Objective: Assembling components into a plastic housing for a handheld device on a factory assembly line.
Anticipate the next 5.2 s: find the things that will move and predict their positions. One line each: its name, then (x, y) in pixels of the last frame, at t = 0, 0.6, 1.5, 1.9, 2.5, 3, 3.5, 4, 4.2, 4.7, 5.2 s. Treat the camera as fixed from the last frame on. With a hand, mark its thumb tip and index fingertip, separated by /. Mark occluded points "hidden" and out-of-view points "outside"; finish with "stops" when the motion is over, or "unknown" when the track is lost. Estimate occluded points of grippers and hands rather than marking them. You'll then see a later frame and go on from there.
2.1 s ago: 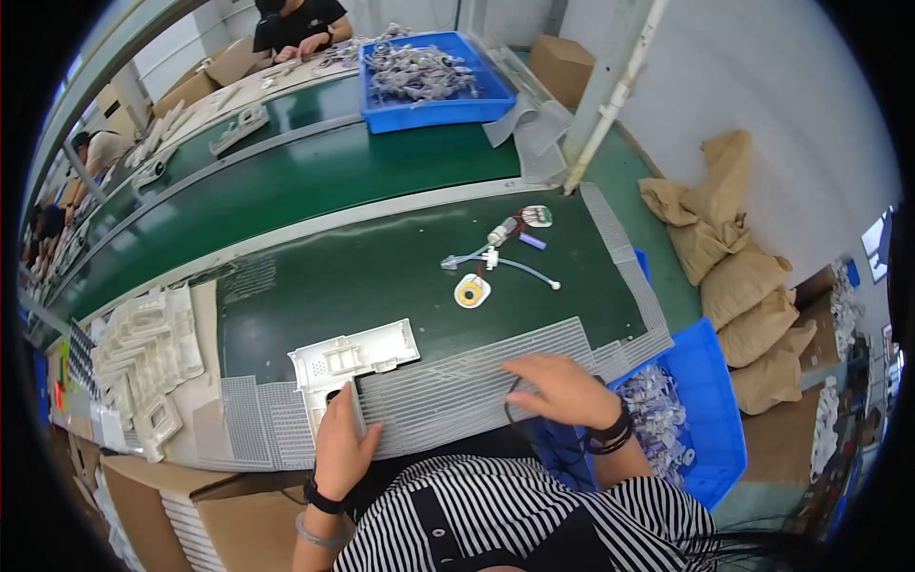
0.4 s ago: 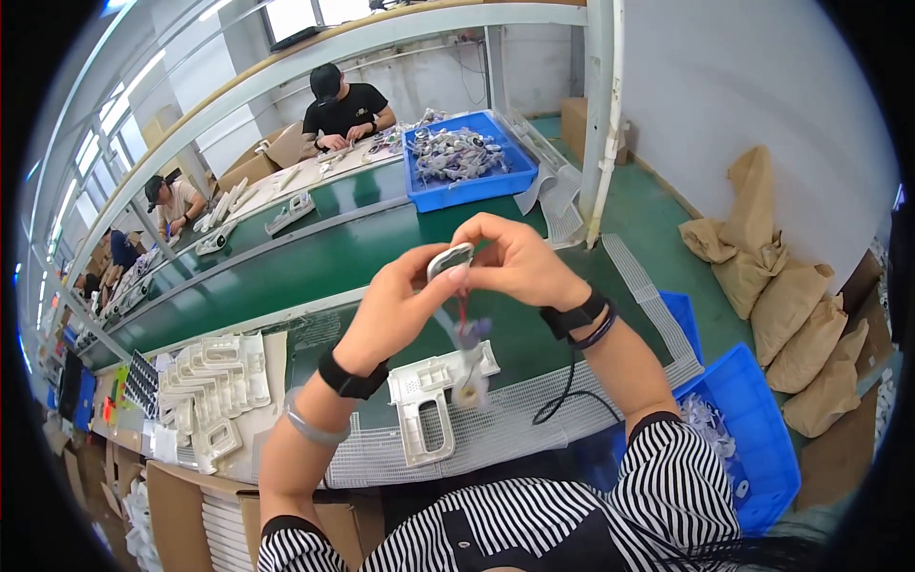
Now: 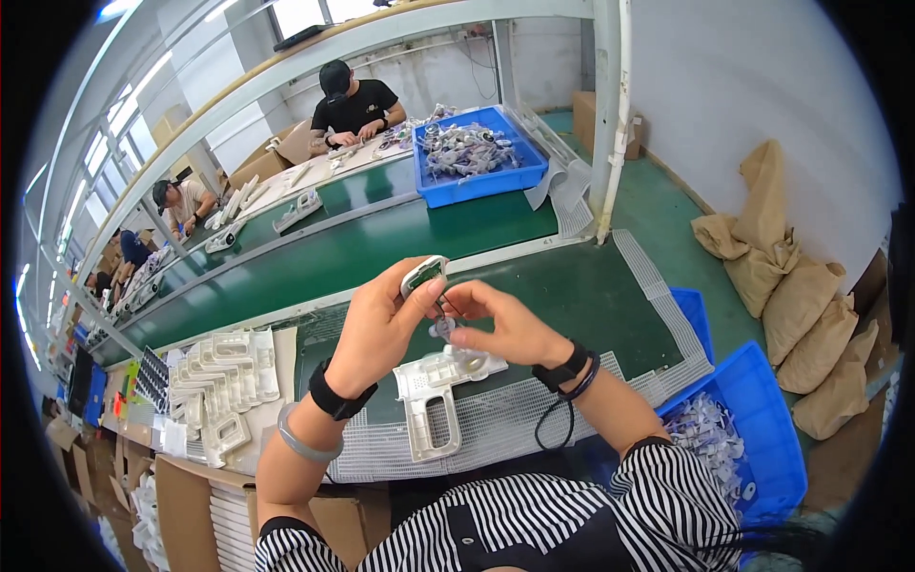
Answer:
white plastic gun-shaped housing half: (436, 380) (436, 380) (436, 380) (436, 380) (436, 380) (436, 380) (436, 380) (436, 380) (427, 398) stops
wired motor assembly with circuit board, battery and tube: (446, 327) (466, 343) (498, 377) (571, 343) (443, 363) (436, 370) (433, 387) stops
left hand: (441, 282)/(442, 270) (420, 302)/(419, 293) (441, 309)/(456, 308) (498, 363)/(506, 349) (394, 382)/(401, 374) (397, 393)/(394, 396) (386, 386)/(384, 389) (388, 409)/(379, 404) (383, 406)/(373, 403) (385, 402)/(375, 397) (385, 397)/(379, 396)
right hand: (451, 341)/(444, 298) (464, 364)/(457, 340) (515, 383)/(474, 388) (554, 362)/(559, 333) (452, 375)/(443, 353) (448, 372)/(435, 360) (446, 395)/(445, 381) stops

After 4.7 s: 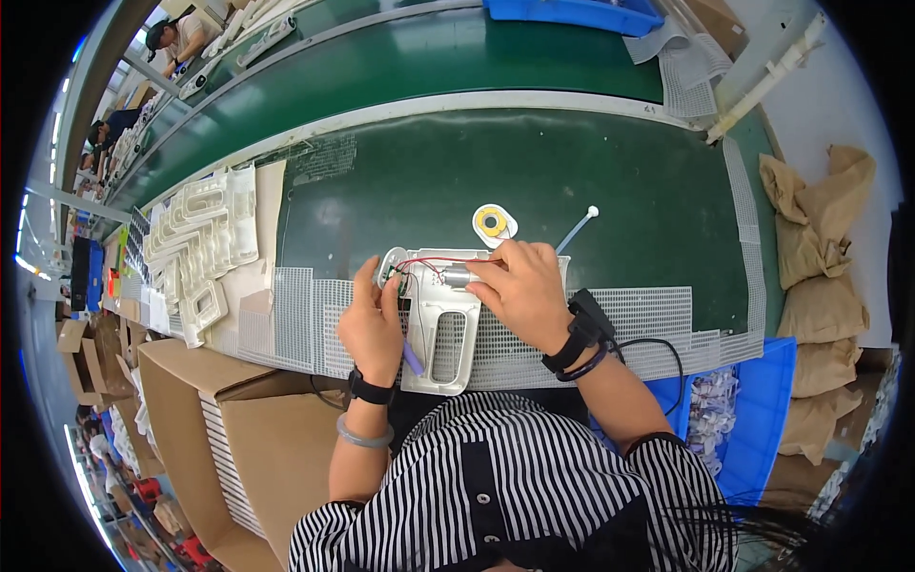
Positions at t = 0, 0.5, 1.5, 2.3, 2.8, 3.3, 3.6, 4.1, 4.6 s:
white plastic gun-shaped housing half: (449, 293) (447, 297) (448, 294) (450, 296) (452, 296) (457, 302) (461, 302) (447, 310) (458, 310)
left hand: (391, 280)/(378, 271) (392, 282)/(384, 276) (399, 284)/(387, 250) (409, 278)/(398, 251) (412, 265)/(412, 243) (417, 261)/(419, 252) (408, 303)/(395, 281) (436, 365)/(430, 336) (438, 362)/(437, 328)
right hand: (473, 291)/(471, 268) (471, 289)/(470, 267) (471, 290)/(469, 265) (473, 289)/(472, 266) (474, 289)/(475, 268) (481, 293)/(482, 270) (486, 297)/(484, 272) (479, 318)/(461, 304) (459, 302)/(448, 301)

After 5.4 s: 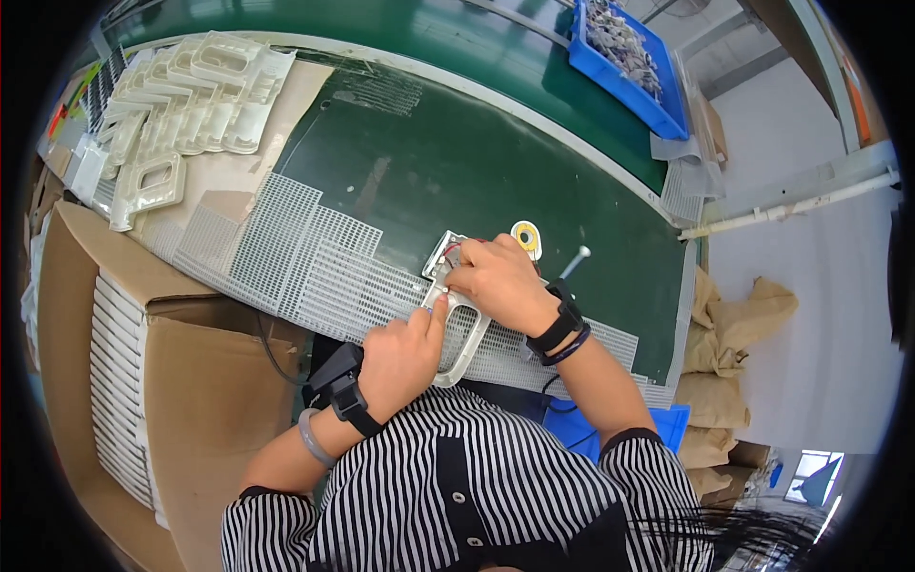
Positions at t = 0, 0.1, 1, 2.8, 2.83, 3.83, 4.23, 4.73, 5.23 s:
white plastic gun-shaped housing half: (463, 296) (466, 297) (492, 292) (483, 277) (484, 276) (489, 284) (484, 283) (481, 284) (476, 284)
wired motor assembly with circuit board, battery and tube: (469, 267) (471, 267) (489, 281) (499, 289) (500, 286) (504, 282) (500, 280) (492, 279) (484, 276)
left hand: (426, 336)/(442, 298) (424, 336)/(440, 296) (514, 241)/(516, 213) (518, 335)/(528, 331) (520, 336)/(530, 330) (541, 314)/(547, 308) (548, 309)/(548, 300) (542, 309)/(554, 301) (541, 310)/(544, 303)
right hand: (456, 289)/(452, 284) (457, 287)/(454, 282) (541, 332)/(545, 330) (490, 419)/(489, 361) (491, 417)/(491, 360) (581, 295)/(556, 337) (566, 321)/(574, 307) (555, 338)/(572, 291) (555, 336)/(564, 296)

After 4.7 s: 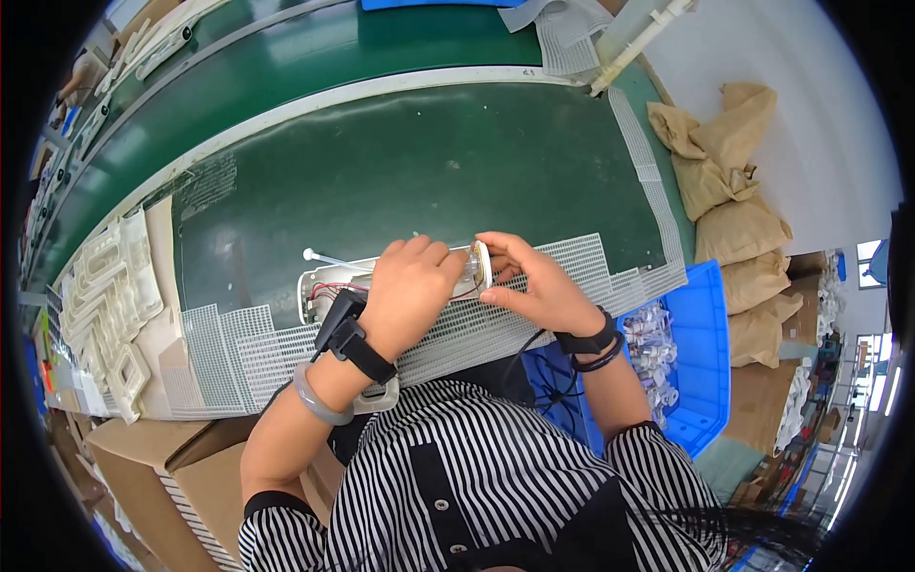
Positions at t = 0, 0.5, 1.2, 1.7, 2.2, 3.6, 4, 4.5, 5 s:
left hand: (451, 278)/(459, 262) (455, 277)/(453, 268) (450, 278)/(450, 272) (445, 284)/(448, 268) (371, 326)/(360, 288) (384, 302)/(381, 270) (373, 304)/(377, 270) (381, 266)/(408, 244) (407, 263)/(416, 257)
right hand: (481, 300)/(476, 239) (482, 297)/(475, 245) (481, 299)/(477, 240) (474, 299)/(465, 247) (464, 303)/(464, 286) (456, 292)/(447, 285) stops

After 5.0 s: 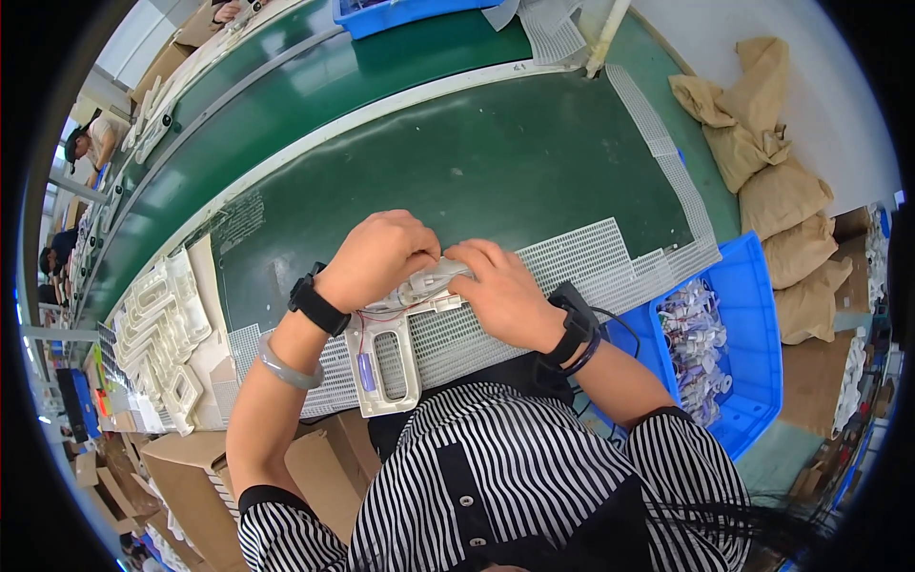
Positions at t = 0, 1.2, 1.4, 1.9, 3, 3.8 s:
wired motor assembly with circuit board, battery and tube: (410, 287) (420, 288) (414, 288) (407, 290) (389, 299) (390, 298)
left hand: (419, 270)/(427, 264) (437, 310)/(442, 288) (437, 314)/(440, 293) (439, 317)/(437, 298) (416, 345)/(385, 292) (411, 348)/(373, 300)

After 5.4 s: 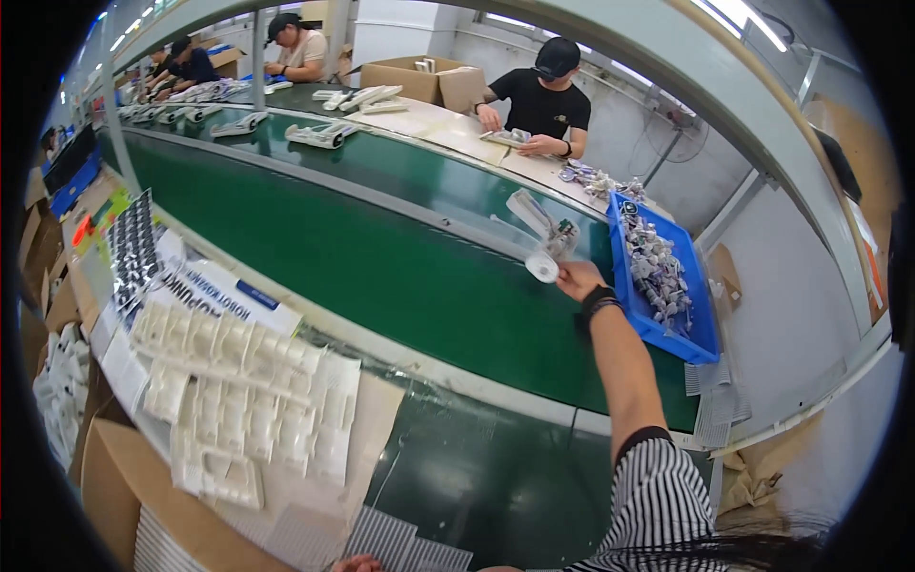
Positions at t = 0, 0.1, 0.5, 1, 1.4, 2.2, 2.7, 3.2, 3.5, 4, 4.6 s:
white plastic gun-shaped housing half: (545, 235) (479, 242) (501, 230) (470, 232) stops
wired motor assembly with circuit board, battery and tube: (556, 239) (490, 248) (510, 235) (475, 233) stops
white plastic gun-shaped housing half: (329, 428) (329, 428) (329, 428) (329, 428) (303, 470) (560, 542) (539, 522) (508, 512) (577, 538) (575, 536) outside
wired motor assembly with circuit board, battery and tube: hidden hidden hidden hidden hidden hidden hidden hidden outside outside (731, 550)
left hand: (357, 547)/(357, 541) (347, 532)/(350, 526) (315, 505)/(323, 505) outside outside/(372, 564) outside (466, 566)/(472, 552) (455, 557)/(449, 553) outside outside (672, 560)/(671, 535)
right hand: (510, 279)/(514, 282) (496, 262)/(498, 264) (499, 244)/(499, 242) (420, 245)/(416, 246) (328, 484)/(302, 448) outside/(645, 567) outside outside outside outside (779, 548)/(784, 517)

